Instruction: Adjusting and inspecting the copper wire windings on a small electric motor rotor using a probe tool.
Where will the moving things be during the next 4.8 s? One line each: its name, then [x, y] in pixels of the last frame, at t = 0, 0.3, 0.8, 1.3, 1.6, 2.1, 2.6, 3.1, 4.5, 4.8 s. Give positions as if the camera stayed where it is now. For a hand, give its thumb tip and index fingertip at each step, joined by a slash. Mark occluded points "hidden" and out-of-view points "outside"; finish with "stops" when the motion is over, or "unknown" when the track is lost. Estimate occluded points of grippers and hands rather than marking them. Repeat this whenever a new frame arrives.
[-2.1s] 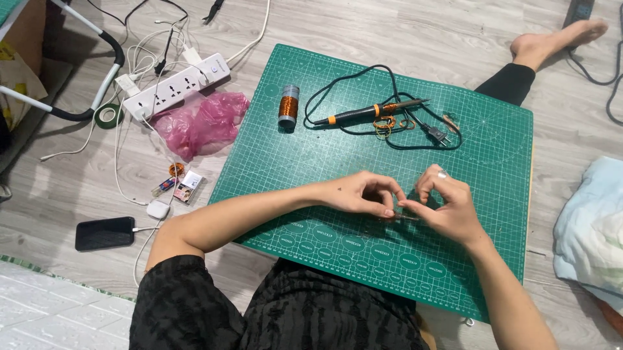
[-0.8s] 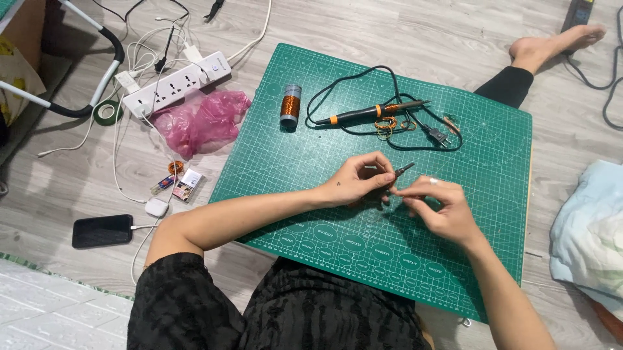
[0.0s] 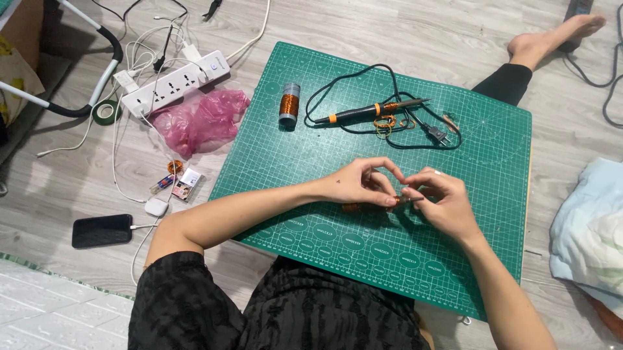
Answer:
small motor rotor with copper windings: [378, 202] [380, 204] [376, 201] [381, 208] [382, 212] [370, 178] [378, 183] [381, 186] stops
left hand: [392, 204]/[403, 179] [391, 216]/[405, 183] [389, 211]/[406, 186] [389, 209]/[406, 204] [389, 209]/[411, 214] [382, 181]/[395, 167] [392, 186]/[394, 174] [393, 192]/[401, 178] [386, 175]/[405, 178] [386, 175]/[404, 180]
right hand: [404, 191]/[403, 183] [403, 196]/[410, 193] [409, 208]/[419, 194] [405, 216]/[406, 200] [409, 221]/[409, 208] [394, 197]/[399, 193] [394, 198]/[394, 191] [399, 199]/[397, 194] [394, 194]/[397, 190] [396, 190]/[399, 187]

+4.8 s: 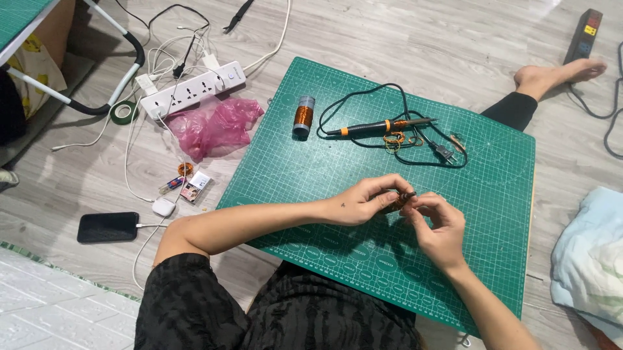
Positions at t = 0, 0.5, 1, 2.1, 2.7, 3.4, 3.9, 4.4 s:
small motor rotor with copper windings: [393, 202] [390, 203] [390, 197] [391, 199] [385, 204] [397, 203] [407, 194] [422, 187]
left hand: [396, 192]/[414, 197] [394, 191]/[407, 207] [403, 208]/[411, 191] [397, 206]/[411, 195] [396, 217]/[406, 202] [399, 212]/[408, 194] [390, 205]/[394, 188] [386, 199]/[387, 186]
right hand: [404, 207]/[407, 204] [404, 206]/[403, 203] [408, 203]/[417, 204] [403, 209]/[415, 208] [400, 213]/[408, 213] [401, 211]/[407, 184] [417, 197]/[417, 180] [439, 187]/[436, 174]

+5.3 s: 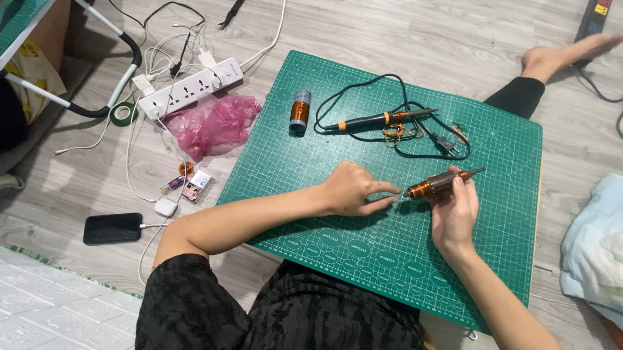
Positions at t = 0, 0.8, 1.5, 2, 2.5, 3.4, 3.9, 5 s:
left hand: [390, 194]/[390, 193] [391, 189]/[395, 188] [386, 182]/[396, 184] [372, 159]/[375, 164] [394, 201]/[416, 181] [394, 187]/[394, 182] [394, 190]/[400, 174] [389, 185]/[399, 174]

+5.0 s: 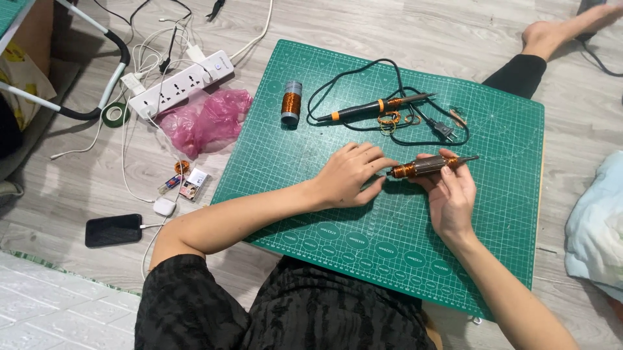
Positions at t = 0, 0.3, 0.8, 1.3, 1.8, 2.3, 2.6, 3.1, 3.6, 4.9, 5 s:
small motor rotor with copper windings: [427, 166] [425, 167] [408, 182] [396, 207] [386, 231] [403, 209] [379, 171] [375, 167] [374, 158] [379, 166] [379, 163]
left hand: [383, 176]/[394, 164] [385, 177]/[395, 162] [394, 206]/[405, 166] [397, 203]/[415, 225] [384, 243]/[410, 255] [390, 211]/[406, 210] [392, 179]/[396, 160] [391, 178]/[391, 158] [383, 162]/[393, 142] [387, 170]/[397, 152] [387, 167]/[396, 150]
right hand: [445, 165]/[443, 150] [444, 167]/[441, 149] [423, 177]/[416, 154] [412, 194]/[406, 180] [390, 216]/[383, 201] [408, 179]/[398, 177] [428, 176]/[419, 173] [404, 184]/[404, 175] [404, 186]/[407, 167] [394, 189]/[395, 185] [402, 184]/[402, 183]

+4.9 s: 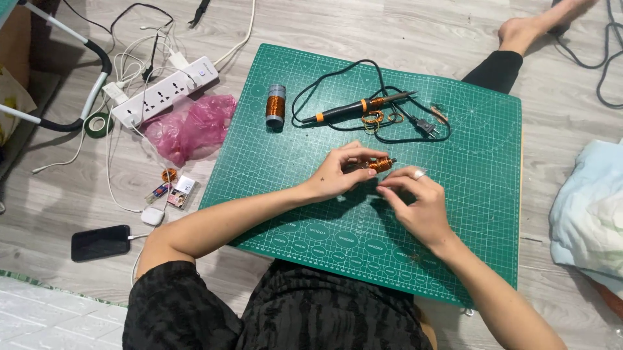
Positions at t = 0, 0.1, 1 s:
small motor rotor with copper windings: [366, 166] [366, 163] [354, 152]
left hand: [374, 169]/[382, 152] [373, 167]/[381, 150] [357, 136]/[369, 125]
right hand: [381, 188]/[381, 184] [388, 182]/[388, 181] [396, 190]/[413, 179]

